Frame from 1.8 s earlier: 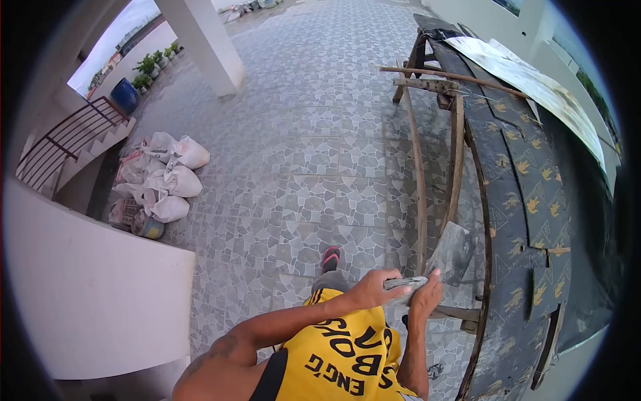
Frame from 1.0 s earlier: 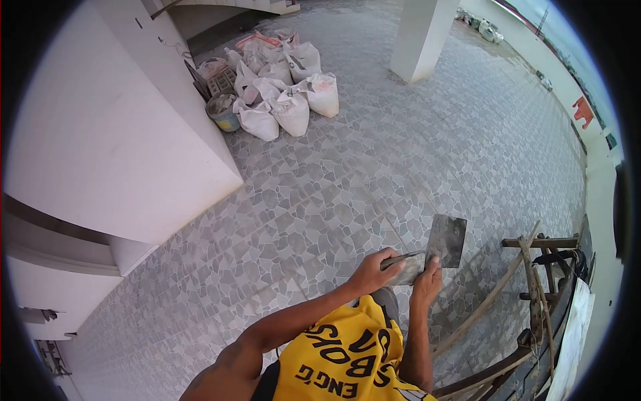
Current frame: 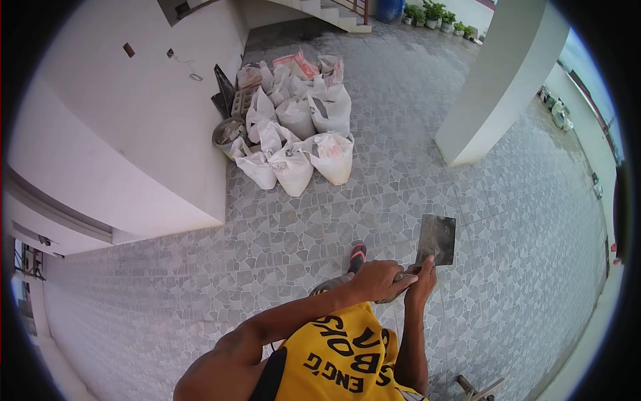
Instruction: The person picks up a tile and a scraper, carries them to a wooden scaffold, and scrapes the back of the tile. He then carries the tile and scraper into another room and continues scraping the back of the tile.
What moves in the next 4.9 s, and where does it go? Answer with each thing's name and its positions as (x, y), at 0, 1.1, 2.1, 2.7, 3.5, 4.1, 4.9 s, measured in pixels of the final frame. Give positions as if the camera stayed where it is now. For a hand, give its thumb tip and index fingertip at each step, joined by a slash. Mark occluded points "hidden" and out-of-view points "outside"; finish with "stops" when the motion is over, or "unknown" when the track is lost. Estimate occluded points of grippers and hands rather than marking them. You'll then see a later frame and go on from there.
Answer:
wide dark metal scraper: (437, 240) (461, 69) (446, 79) (395, 34) (360, 22) (326, 17) (326, 17)
smaller cement-stained metal scraper: (399, 285) (473, 88) (402, 40) hidden hidden (356, 32) (325, 24)
left hand: (412, 281)/(397, 274) (478, 88)/(470, 88) (408, 38)/(398, 42) (375, 59)/(377, 68) (321, 27)/(323, 35) (350, 32)/(353, 36) (320, 24)/(320, 27)
right hand: (434, 257)/(417, 267) (469, 75)/(468, 82) (448, 78)/(446, 84) (398, 33)/(399, 37) (361, 22)/(364, 24) (328, 15)/(330, 18) (327, 15)/(330, 18)

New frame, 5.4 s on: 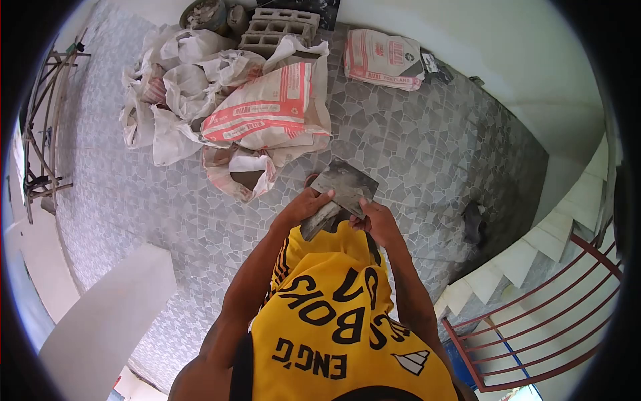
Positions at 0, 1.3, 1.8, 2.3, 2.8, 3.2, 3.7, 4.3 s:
wide dark metal scraper: (347, 186) (301, 287) (261, 269) (240, 246) (234, 276) (219, 307) (175, 297) (140, 285)
smaller cement-stained metal scraper: (320, 220) (315, 304) (272, 291) (242, 269) (239, 296) (228, 320) (185, 308) hidden
white marble-pattern tile piece: (309, 139) (315, 129) (297, 131) (373, 212) (373, 287) (360, 327) (258, 274) (110, 192)
left hand: (334, 191)/(333, 208) (296, 292)/(308, 294) (257, 276)/(268, 280) (236, 250)/(238, 250) (232, 283)/(231, 282) (220, 311)/(220, 311) (174, 299)/(176, 300) (141, 285)/(145, 289)
right hand: (365, 200)/(352, 210) (291, 144)/(292, 144) (309, 138)/(308, 145) (380, 228)/(375, 226) (380, 290)/(376, 284) (360, 316)/(355, 318) (281, 278)/(279, 274) (115, 188)/(118, 189)

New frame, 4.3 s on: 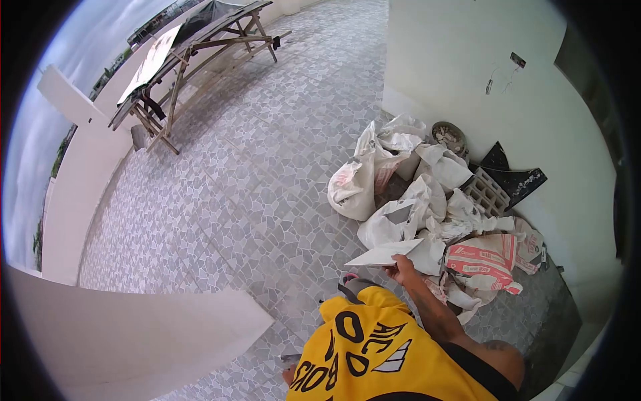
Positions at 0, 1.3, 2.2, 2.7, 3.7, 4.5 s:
wide dark metal scraper: (291, 360) (243, 121) (311, 31) (352, 18) (408, 10) (458, 30)
smaller cement-stained metal scraper: hidden (240, 130) (305, 34) (346, 20) (403, 8) (452, 26)
white marble-pattern tile piece: (385, 255) (336, 101) (354, 20) (384, 8) (434, 7) (468, 25)
left hand: (294, 361)/(296, 368) (239, 120)/(236, 128) (308, 29)/(305, 33) (338, 28)/(335, 29) (408, 7)/(406, 9) (456, 28)/(455, 28)
right hand: (393, 256)/(387, 257) (347, 102)/(345, 101) (355, 20)/(354, 23) (382, 8)/(380, 10) (435, 7)/(432, 7) (467, 23)/(466, 24)

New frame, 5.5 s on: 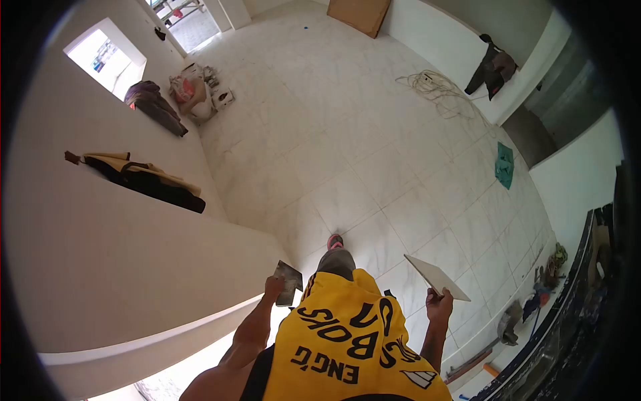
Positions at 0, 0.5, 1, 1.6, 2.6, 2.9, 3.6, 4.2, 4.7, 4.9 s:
wide dark metal scraper: (288, 274) (287, 199) (275, 154) (286, 134) (185, 69) (164, 61) (143, 68) (146, 70) (155, 68) (171, 64)
smaller cement-stained metal scraper: (286, 294) (292, 216) (284, 166) hidden (192, 66) (171, 58) (144, 70) (145, 72) (155, 69) (172, 65)
white marble-pattern tile piece: (437, 277) (413, 173) (372, 97) (269, 28) (195, 34) (187, 43) (180, 57) (174, 61) (194, 52) (213, 44)
left hand: (284, 275)/(281, 282) (284, 199)/(280, 210) (272, 154)/(273, 165) (291, 130)/(294, 138) (183, 69)/(188, 70) (164, 61)/(167, 62) (142, 69)/(145, 70) (145, 71)/(146, 73) (153, 69)/(155, 71) (169, 64)/(171, 66)
right hand: (446, 288)/(440, 285) (435, 175)/(431, 178) (385, 91)/(381, 94) (280, 21)/(280, 26) (202, 27)/(206, 29) (192, 36)/(195, 38) (179, 55)/(182, 56) (173, 57)/(176, 58) (197, 44)/(199, 46) (217, 38)/(218, 40)

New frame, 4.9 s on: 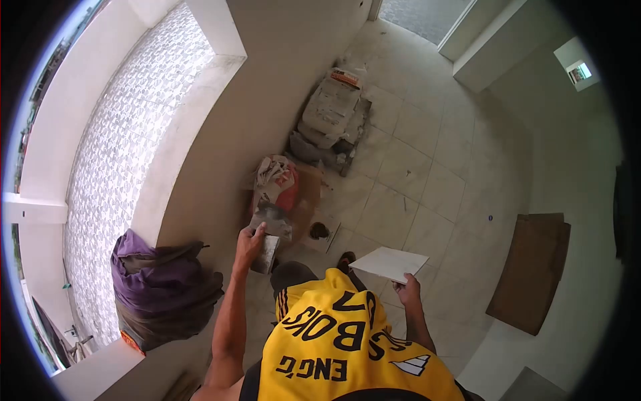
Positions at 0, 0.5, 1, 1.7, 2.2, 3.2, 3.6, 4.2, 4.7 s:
wide dark metal scraper: (271, 222) (319, 218) (354, 170) (411, 64) hidden hidden outside outside outside
smaller cement-stained metal scraper: (264, 254) (312, 240) (351, 185) (411, 73) hidden hidden outside outside hidden
white marble-pattern tile piece: (390, 264) (433, 309) (470, 224) (488, 131) (481, 63) outside outside outside outside
left hand: (263, 228)/(262, 240) (313, 218)/(310, 229) (352, 166)/(341, 172) (411, 61)/(403, 65) (414, 49)/(411, 52) (417, 1)/(416, 3) outside outside outside
right hand: (405, 278)/(399, 277) (444, 312)/(438, 310) (458, 267)/(453, 267) (486, 138)/(488, 140) (484, 67)/(487, 68) outside outside outside outside

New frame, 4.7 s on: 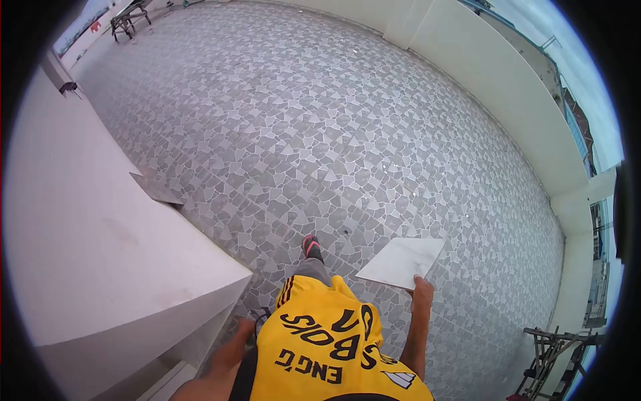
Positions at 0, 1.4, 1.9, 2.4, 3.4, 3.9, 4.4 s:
wide dark metal scraper: (254, 316) (172, 184) (132, 163) (169, 158) (166, 158) (165, 155) (167, 146)
smaller cement-stained metal scraper: hidden (182, 188) (137, 160) (168, 144) (165, 143) (165, 140) (169, 130)
white marble-pattern tile piece: (402, 262) (176, 95) (147, 130) (139, 163) (140, 175) stops
large stained grey-beige tile: (157, 189) (157, 189) (157, 189) (157, 189) (147, 185) (150, 183) (162, 175)
left hand: (256, 320)/(250, 322) (170, 184)/(172, 193) (130, 162)/(132, 169) (165, 156)/(169, 159) (162, 156)/(165, 158) (161, 152)/(165, 154) (164, 144)/(169, 144)
right hand: (417, 277)/(412, 278) (169, 79)/(175, 83) (139, 119)/(143, 121) (134, 157)/(138, 158) (129, 172)/(132, 174) (135, 169)/(138, 167) (148, 160)/(150, 163)

